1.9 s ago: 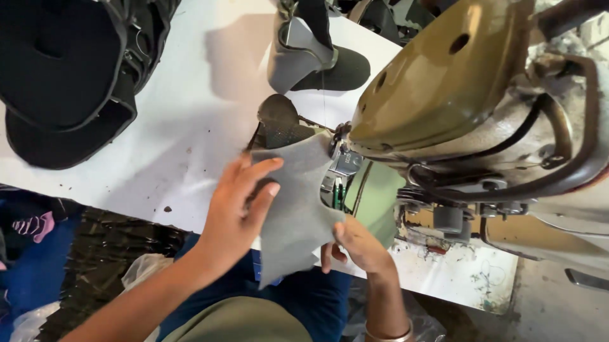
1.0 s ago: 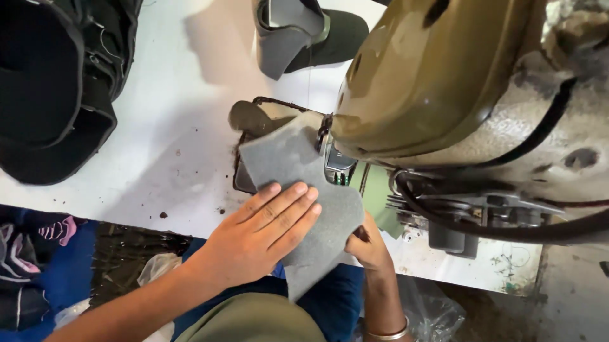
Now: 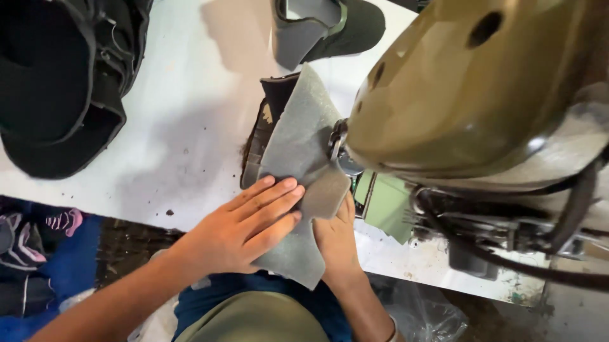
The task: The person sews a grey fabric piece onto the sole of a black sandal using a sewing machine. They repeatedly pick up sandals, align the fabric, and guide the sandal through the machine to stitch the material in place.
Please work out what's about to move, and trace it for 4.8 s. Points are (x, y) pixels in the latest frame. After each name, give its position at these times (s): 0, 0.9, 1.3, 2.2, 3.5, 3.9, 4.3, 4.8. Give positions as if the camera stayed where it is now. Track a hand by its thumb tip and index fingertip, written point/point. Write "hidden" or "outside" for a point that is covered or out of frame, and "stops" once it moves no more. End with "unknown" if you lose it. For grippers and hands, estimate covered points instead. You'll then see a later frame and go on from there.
black sandal upper with grey fabric lining: (300, 166) (300, 163) (297, 148) (302, 137) (303, 134) (301, 129) (284, 142) (295, 158)
left hand: (276, 239)/(294, 216) (263, 253)/(291, 219) (306, 217)/(279, 179) (300, 194)/(312, 177) (317, 189)/(323, 172) (318, 188)/(328, 167) (295, 204)/(314, 175) (327, 226)/(340, 201)
right hand: (297, 225)/(301, 193) (338, 196)/(322, 187) (330, 187)/(314, 185) (279, 211)/(264, 206) (304, 203)/(293, 187) (301, 205)/(297, 195) (307, 204)/(310, 183) (345, 200)/(347, 193)

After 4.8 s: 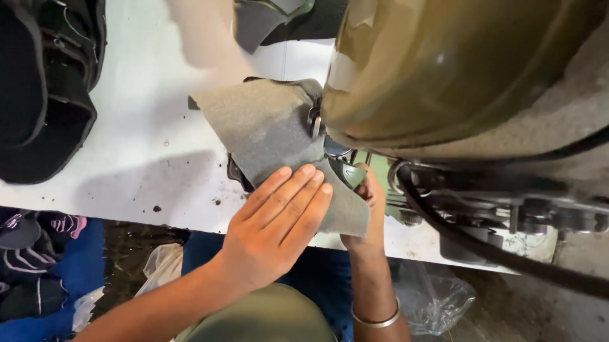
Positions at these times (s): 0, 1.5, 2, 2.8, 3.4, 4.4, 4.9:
black sandal upper with grey fabric lining: (278, 144) (264, 93) (271, 85) (253, 100) (245, 118) (233, 127) (251, 3)
black sandal upper with grey fabric lining: (281, 19) (281, 19) (281, 19) (281, 19) (281, 19) (281, 19) outside
left hand: (313, 213)/(324, 185) (286, 155)/(296, 138) (294, 141)/(302, 125) (296, 162)/(301, 133) (309, 140)/(303, 130) (305, 135)/(299, 52) (277, 66)/(305, 0)
right hand: (338, 185)/(340, 177) (269, 165)/(259, 151) (279, 168)/(272, 158) (307, 180)/(293, 174) (461, 213)/(494, 204) unknown

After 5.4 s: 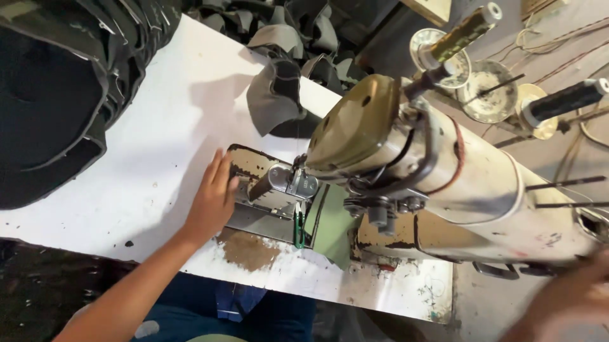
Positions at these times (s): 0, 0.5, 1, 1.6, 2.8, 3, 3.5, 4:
grey fabric piece: (333, 223) (346, 236) outside (264, 305) outside outside outside outside
black sandal upper with green trim: hidden hidden hidden hidden (172, 242) (190, 259) (201, 260) (195, 271)
left hand: (237, 179)/(229, 153) (302, 282)/(310, 266) (324, 271)/(327, 255) (137, 151)/(124, 136) (207, 315)/(215, 293) (222, 336)/(229, 313) outside/(221, 302) outside/(237, 324)

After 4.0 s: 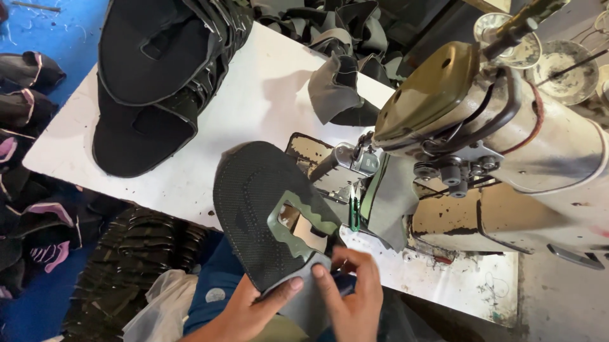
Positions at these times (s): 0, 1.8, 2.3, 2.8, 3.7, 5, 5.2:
grey fabric piece: (306, 296) (307, 155) (334, 164) (348, 154) (336, 185) (315, 165) (319, 157)
black sandal upper with green trim: (268, 214) (346, 103) (327, 115) (319, 109) (309, 147) (304, 116) (299, 126)
left hand: (297, 280)/(304, 263) (332, 146)/(340, 136) (341, 156)/(336, 150) (351, 157)/(327, 124) (327, 207)/(346, 194) (310, 159)/(331, 157) (301, 200)/(320, 185)

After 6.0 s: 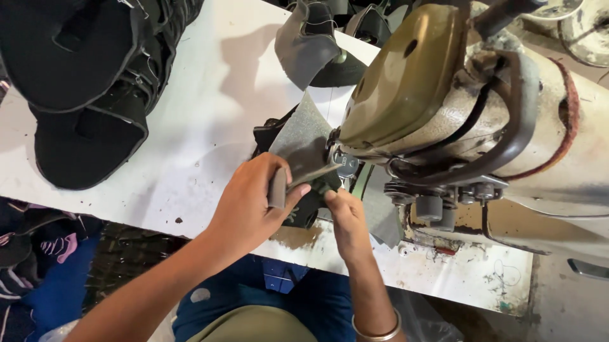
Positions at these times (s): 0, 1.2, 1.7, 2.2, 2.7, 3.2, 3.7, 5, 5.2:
grey fabric piece: (300, 152) (302, 153) (305, 130) (289, 125) (297, 140) (294, 134) (285, 170) (306, 132) (308, 125)
black sandal upper with green trim: (274, 143) (269, 131) (276, 104) (248, 122) hidden hidden hidden (254, 146) (256, 138)
left hand: (306, 191)/(283, 174) (298, 200)/(313, 178) (294, 160)/(310, 153) (297, 174)/(303, 159) (308, 191)/(322, 168) (305, 186)/(322, 156) (304, 217)/(311, 200) (304, 186)/(316, 163) (300, 178)/(320, 157)
right hand: (332, 195)/(315, 194) (281, 223)/(274, 204) (258, 193)/(252, 181) (270, 203)/(264, 201) (295, 212)/(290, 214) (301, 202)/(296, 198) (310, 212)/(309, 202) (295, 195)/(296, 174) (276, 192)/(274, 172)

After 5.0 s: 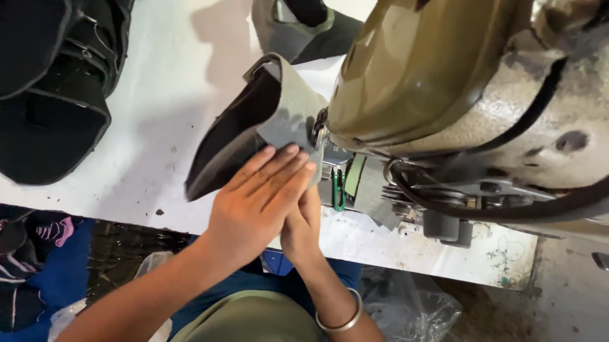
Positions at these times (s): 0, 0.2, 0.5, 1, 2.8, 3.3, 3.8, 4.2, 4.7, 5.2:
black sandal upper with grey fabric lining: (300, 28) (300, 28) (300, 28) (300, 28) (300, 28) outside outside stops
grey fabric piece: (293, 119) (296, 109) (298, 104) (287, 106) (266, 108) (306, 37) (282, 74) stops
black sandal upper with green trim: (233, 138) (235, 127) (228, 124) (241, 142) (293, 193) (280, 84) (317, 78) stops
grey fabric piece: (375, 192) (375, 192) (375, 192) (375, 192) (375, 192) (375, 192) (375, 192) (405, 219) (282, 334) (276, 282)
left hand: (293, 188)/(306, 161) (288, 178)/(310, 152) (285, 159)/(296, 149) (296, 169)/(307, 148) (314, 172)/(318, 95) (291, 85)/(332, 28) (252, 166)/(246, 130) (263, 253)/(257, 228) (290, 270)/(294, 254) (98, 79)/(83, 61)
right hand: (288, 191)/(289, 165) (266, 187)/(264, 163) (258, 176)/(253, 162) (276, 184)/(265, 181) unknown

